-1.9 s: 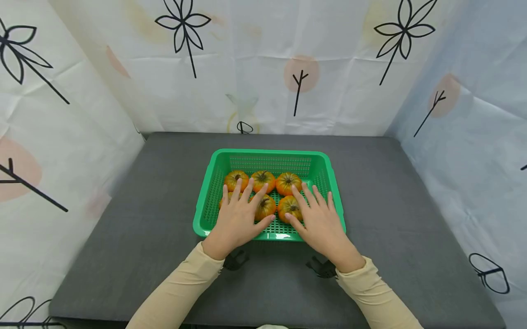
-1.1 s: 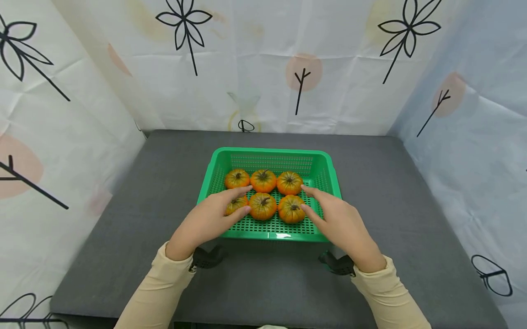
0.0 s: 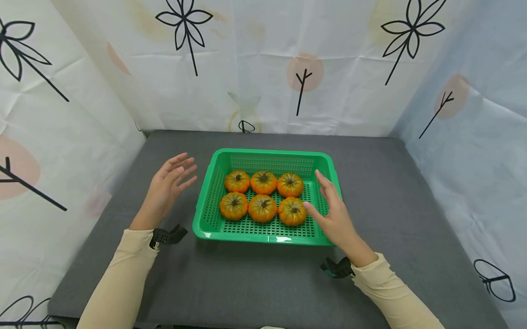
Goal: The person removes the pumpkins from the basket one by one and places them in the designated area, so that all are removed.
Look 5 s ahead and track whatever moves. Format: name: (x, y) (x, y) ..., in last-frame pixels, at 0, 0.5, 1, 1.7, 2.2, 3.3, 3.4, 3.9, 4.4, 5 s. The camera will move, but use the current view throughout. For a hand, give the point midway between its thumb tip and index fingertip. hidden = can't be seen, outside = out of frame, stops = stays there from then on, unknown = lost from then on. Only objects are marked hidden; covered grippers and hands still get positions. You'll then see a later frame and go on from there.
small orange pumpkin: (292, 212) (292, 212) (292, 212) (292, 212) (291, 212) (290, 219) (290, 219) (290, 220) (293, 217) (310, 194)
left hand: (184, 161) (201, 170) (207, 172) (210, 175) stops
right hand: (310, 188) (294, 194) (291, 202) (289, 207) (288, 211) (286, 219) (286, 219) (286, 220) (289, 216) (307, 194)

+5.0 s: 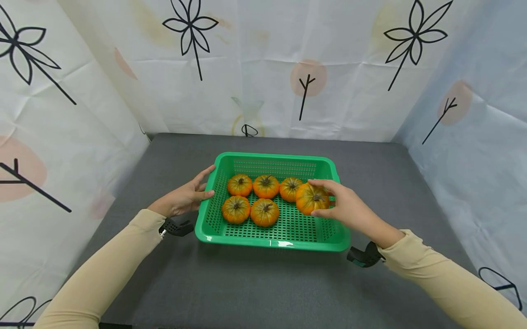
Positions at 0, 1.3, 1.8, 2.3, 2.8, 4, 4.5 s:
small orange pumpkin: (312, 198) (359, 170) (363, 178) (358, 187) (355, 190) hidden (354, 189)
right hand: (310, 198) (362, 167) (364, 174) (358, 183) (355, 187) unknown

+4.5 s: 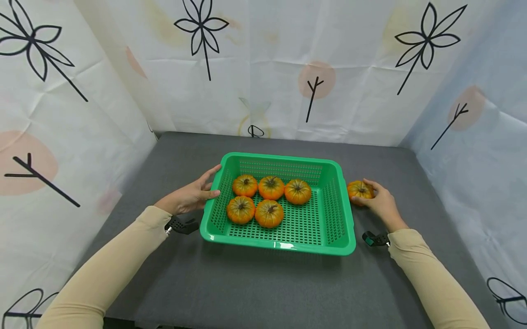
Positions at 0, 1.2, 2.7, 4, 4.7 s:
right hand: (359, 188) (360, 186) (336, 164) (268, 195) (264, 207)

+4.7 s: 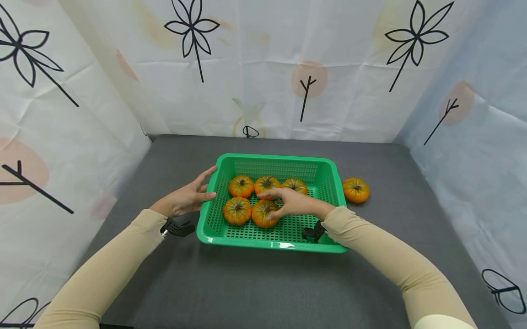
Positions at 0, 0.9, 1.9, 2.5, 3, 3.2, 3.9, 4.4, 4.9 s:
small orange pumpkin: (266, 214) (265, 218) (265, 217) (266, 219) (268, 211) (271, 206) (292, 184) (315, 169) (339, 167)
right hand: (260, 207) (263, 215) (263, 217) (263, 218) (265, 209) (268, 204) (291, 181) (315, 167) (340, 164)

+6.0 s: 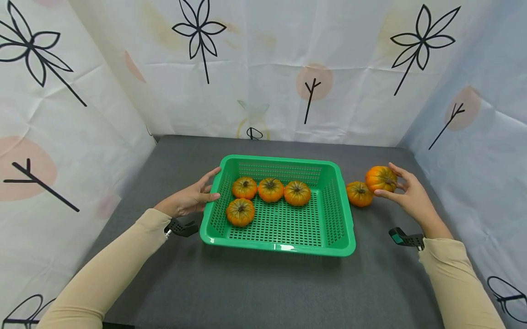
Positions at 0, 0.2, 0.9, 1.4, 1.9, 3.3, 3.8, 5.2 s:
small orange pumpkin: (381, 180) (384, 184) (390, 191) (389, 197) stops
right hand: (383, 177) (384, 180) (390, 186) (389, 192) (386, 194) (385, 193) (385, 193) (386, 174)

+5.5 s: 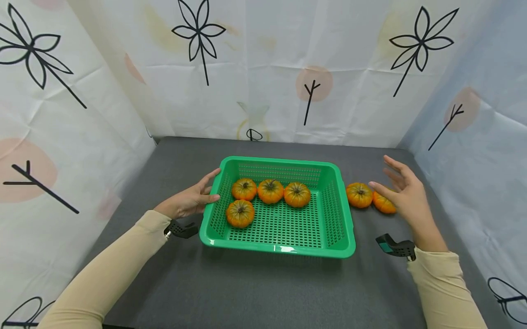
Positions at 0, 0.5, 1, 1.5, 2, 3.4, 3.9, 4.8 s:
right hand: (378, 169) (354, 169) (317, 181) (285, 182) (259, 191) (237, 211) (237, 216) unknown

